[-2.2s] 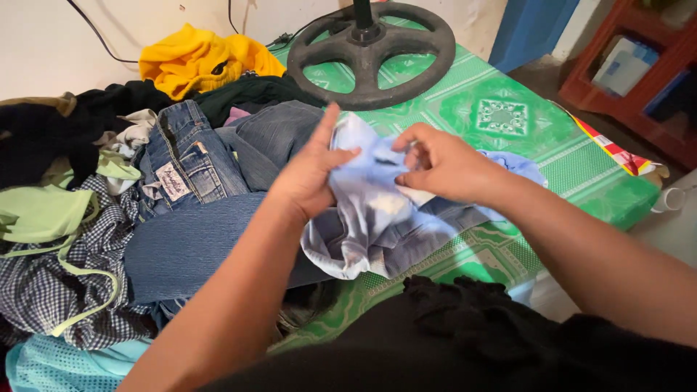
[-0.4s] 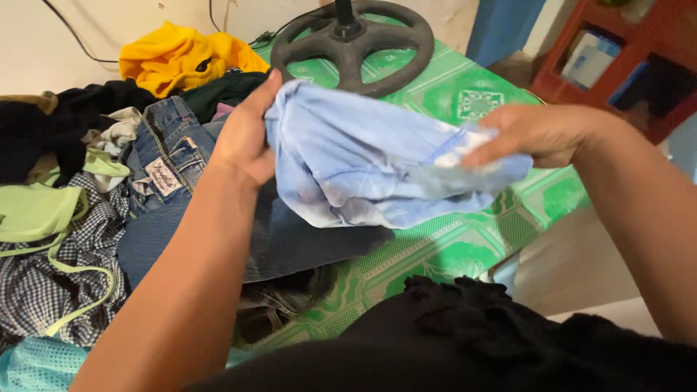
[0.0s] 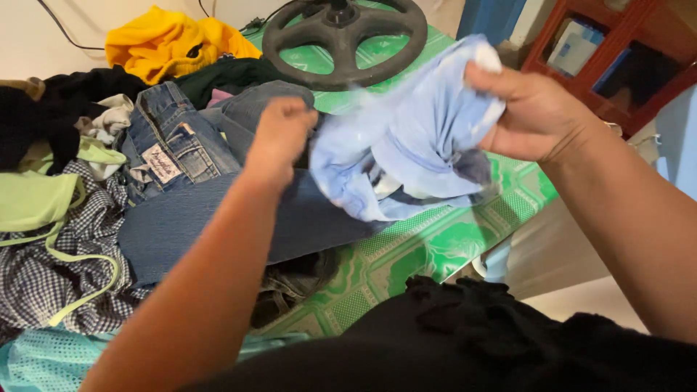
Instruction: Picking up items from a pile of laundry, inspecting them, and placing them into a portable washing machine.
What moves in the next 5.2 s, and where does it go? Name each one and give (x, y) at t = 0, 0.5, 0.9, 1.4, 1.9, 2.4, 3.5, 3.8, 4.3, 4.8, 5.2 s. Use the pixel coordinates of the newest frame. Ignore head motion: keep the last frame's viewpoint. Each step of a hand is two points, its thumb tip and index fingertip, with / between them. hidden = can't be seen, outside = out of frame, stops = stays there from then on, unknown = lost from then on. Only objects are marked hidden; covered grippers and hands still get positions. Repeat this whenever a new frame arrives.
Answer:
light blue tie-dye garment: (405, 142) (420, 164) (428, 116) (598, 110) outside outside outside outside outside outside outside
left hand: (318, 115)/(318, 114) (403, 142)/(414, 125) (502, 113)/(482, 58) (460, 160)/(448, 87) outside/(689, 69) outside outside outside outside (680, 78)/outside outside
right hand: (469, 79)/(441, 85) (443, 116)/(430, 108) (452, 148)/(441, 152) outside outside outside outside outside outside outside outside

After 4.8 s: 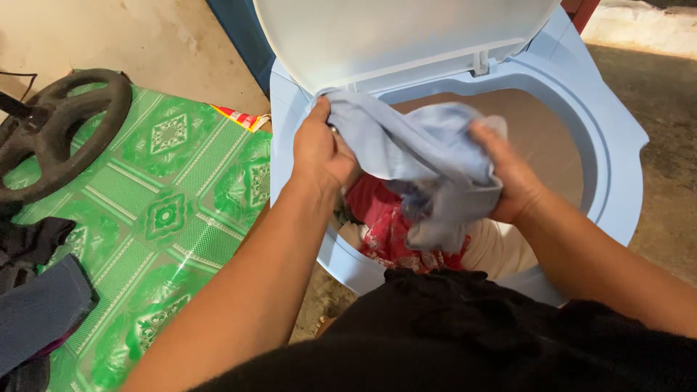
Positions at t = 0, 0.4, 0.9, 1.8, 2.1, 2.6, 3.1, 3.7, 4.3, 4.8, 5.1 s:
light blue tie-dye garment: (427, 161) (454, 178) (429, 190) (434, 189) (431, 209) (419, 174) (426, 197) (422, 236) (404, 201) (435, 201) (408, 207)
left hand: (325, 100)/(344, 97) (413, 155)/(424, 175) (374, 129)/(402, 137) (404, 177)/(388, 171) (396, 205)/(382, 203) (332, 149)/(345, 146) (360, 165)/(347, 156) (413, 196)/(410, 198) (339, 153)/(342, 153) (405, 203)/(419, 197) (329, 151)/(350, 150)
right hand: (475, 124)/(440, 144) (482, 170)/(452, 136) (462, 189)/(449, 174) (484, 162)/(475, 137) (457, 191)/(446, 151) (483, 181)/(497, 130) (476, 183)/(476, 153) (436, 215)/(433, 198) (457, 160)/(428, 171) (470, 181)/(444, 157) (446, 192)/(434, 200)

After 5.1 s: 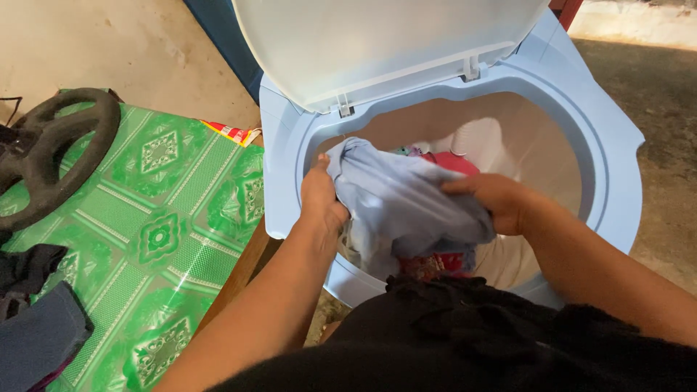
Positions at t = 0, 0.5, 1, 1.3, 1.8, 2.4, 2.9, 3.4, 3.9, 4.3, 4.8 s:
light blue tie-dye garment: (405, 205) (414, 202) (424, 196) (434, 190) (444, 183) (438, 188) (429, 188) (477, 203) (480, 224) stops
left hand: (324, 154)/(345, 153) (367, 167)/(357, 152) (330, 135)/(332, 128) (342, 148)/(341, 151) (354, 152)/(352, 159) (352, 157)/(355, 149) (376, 181)/(367, 177) (444, 239)/(446, 226) (429, 234)/(431, 188) (404, 206)/(392, 160) (396, 210)/(390, 167)
right hand: (442, 187)/(431, 196) (466, 179)/(474, 187) (498, 190)/(511, 189) (499, 156)/(488, 169) (513, 144)/(497, 143) (510, 147)/(511, 138) (496, 160)/(504, 148) (547, 137)/(537, 116) (517, 159)/(502, 129) (487, 167)/(474, 136) (472, 186)/(454, 150)

